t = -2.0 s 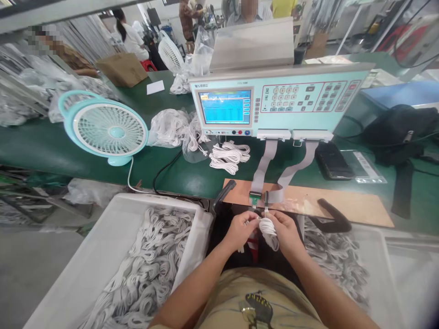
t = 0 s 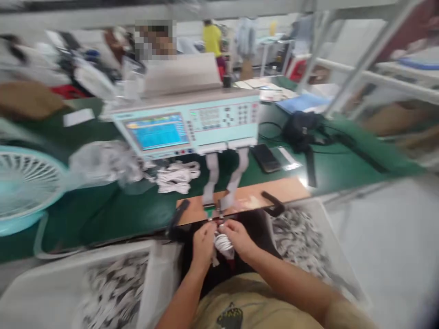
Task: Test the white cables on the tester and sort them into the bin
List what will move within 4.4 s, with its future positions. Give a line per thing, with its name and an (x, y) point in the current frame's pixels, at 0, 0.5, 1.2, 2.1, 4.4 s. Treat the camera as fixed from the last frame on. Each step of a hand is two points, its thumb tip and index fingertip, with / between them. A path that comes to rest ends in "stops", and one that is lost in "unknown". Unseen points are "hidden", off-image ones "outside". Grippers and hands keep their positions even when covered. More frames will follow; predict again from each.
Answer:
coiled white cable: (214, 259) (226, 266) (235, 289) (224, 241) (221, 239)
left hand: (220, 225)/(223, 229) (217, 224)/(220, 238) (233, 270)/(231, 261) (215, 230)/(219, 236) (161, 269)/(157, 261)

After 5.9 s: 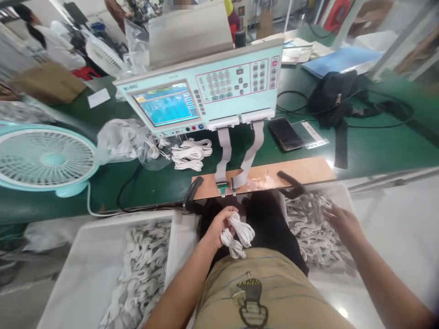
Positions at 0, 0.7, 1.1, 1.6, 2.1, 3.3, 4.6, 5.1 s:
coiled white cable: (242, 230) (254, 220) (244, 222) (235, 236) (234, 245) (236, 240) (233, 216) (233, 213)
coiled white cable: (233, 245) (237, 246) (239, 247) hidden hidden (224, 259) (219, 233) (220, 229)
left hand: (235, 213)/(235, 211) (246, 228)/(245, 215) (243, 228)/(244, 215) (237, 239)/(239, 230) (236, 252)/(238, 248) (231, 233)/(235, 229) (225, 205)/(227, 213) (222, 203)/(224, 212)

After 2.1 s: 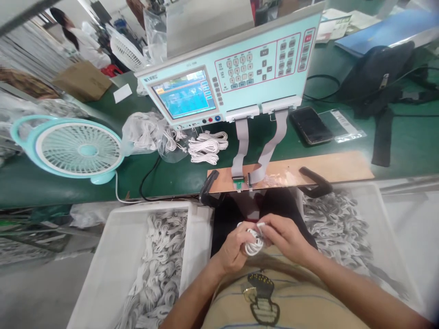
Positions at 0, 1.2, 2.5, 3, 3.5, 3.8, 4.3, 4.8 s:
coiled white cable: (253, 242) (255, 237) (251, 212) (251, 209) (250, 206) (250, 209) (249, 210) hidden
coiled white cable: hidden (242, 255) (236, 228) (237, 224) (239, 223) (239, 221) (242, 221) (265, 234)
left hand: (255, 250)/(257, 246) (249, 229)/(254, 226) (243, 200)/(244, 208) (240, 198)/(241, 207) (239, 196)/(242, 205) (238, 191)/(244, 200) (243, 195)/(245, 202) (254, 202)/(258, 211)
right hand: (263, 228)/(260, 233) (260, 227)/(264, 234) (248, 196)/(251, 200) (248, 193)/(249, 197) (248, 194)/(247, 195) (247, 194)/(246, 197) (247, 196)/(249, 204) (358, 204)/(358, 213)

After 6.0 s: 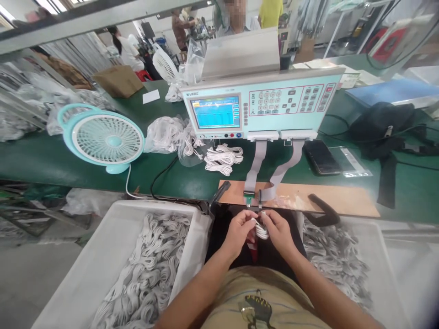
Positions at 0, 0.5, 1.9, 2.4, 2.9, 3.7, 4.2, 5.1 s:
coiled white cable: (261, 230) (261, 229) hidden hidden (255, 226) (319, 261) hidden hidden
coiled white cable: hidden hidden hidden hidden (180, 258) (264, 261) (274, 267) (258, 254)
coiled white cable: hidden hidden hidden hidden (157, 278) (250, 263) (246, 262) (238, 259)
left hand: (255, 221)/(256, 218) (251, 215)/(253, 222) (176, 241)/(175, 241) (175, 247)/(173, 247) (200, 223)/(206, 223) (275, 233)/(273, 234) unknown

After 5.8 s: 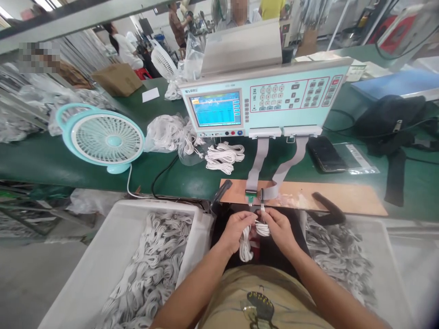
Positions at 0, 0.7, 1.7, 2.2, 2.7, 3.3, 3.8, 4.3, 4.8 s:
coiled white cable: (262, 228) (262, 226) (261, 226) (262, 229) (309, 249) hidden hidden hidden hidden
coiled white cable: (245, 245) (239, 239) (248, 236) (250, 239) (254, 251) (267, 281) (265, 280) (262, 230) (266, 224)
left hand: (255, 216)/(256, 218) (252, 210)/(252, 220) (252, 204)/(253, 214) (254, 207)/(254, 216) (252, 210)/(259, 223) (273, 255)/(274, 252) (266, 258)/(262, 265) (255, 221)/(256, 226) (256, 216)/(257, 222)
right hand: (262, 212)/(258, 214) (261, 209)/(258, 214) (260, 209)/(256, 212) (261, 209)/(260, 214) (301, 234)/(302, 240) (271, 276)/(267, 279) (268, 274)/(267, 276) (264, 219)/(262, 223) (264, 210)/(261, 214)

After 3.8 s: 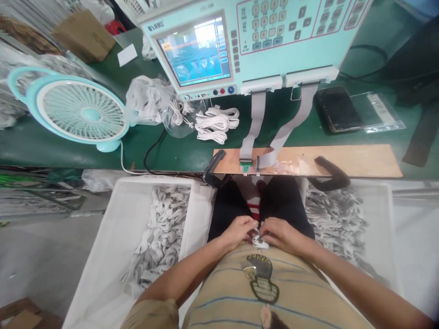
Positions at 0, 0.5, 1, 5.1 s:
coiled white cable: (259, 240) (257, 198) (260, 192) (257, 190)
left hand: (261, 222)/(258, 228) (249, 190)/(251, 195) (251, 184)/(252, 190) (119, 224)/(118, 222)
right hand: (262, 236)/(261, 237) (259, 187)/(258, 192) (258, 179)/(256, 183) (256, 177)/(253, 181)

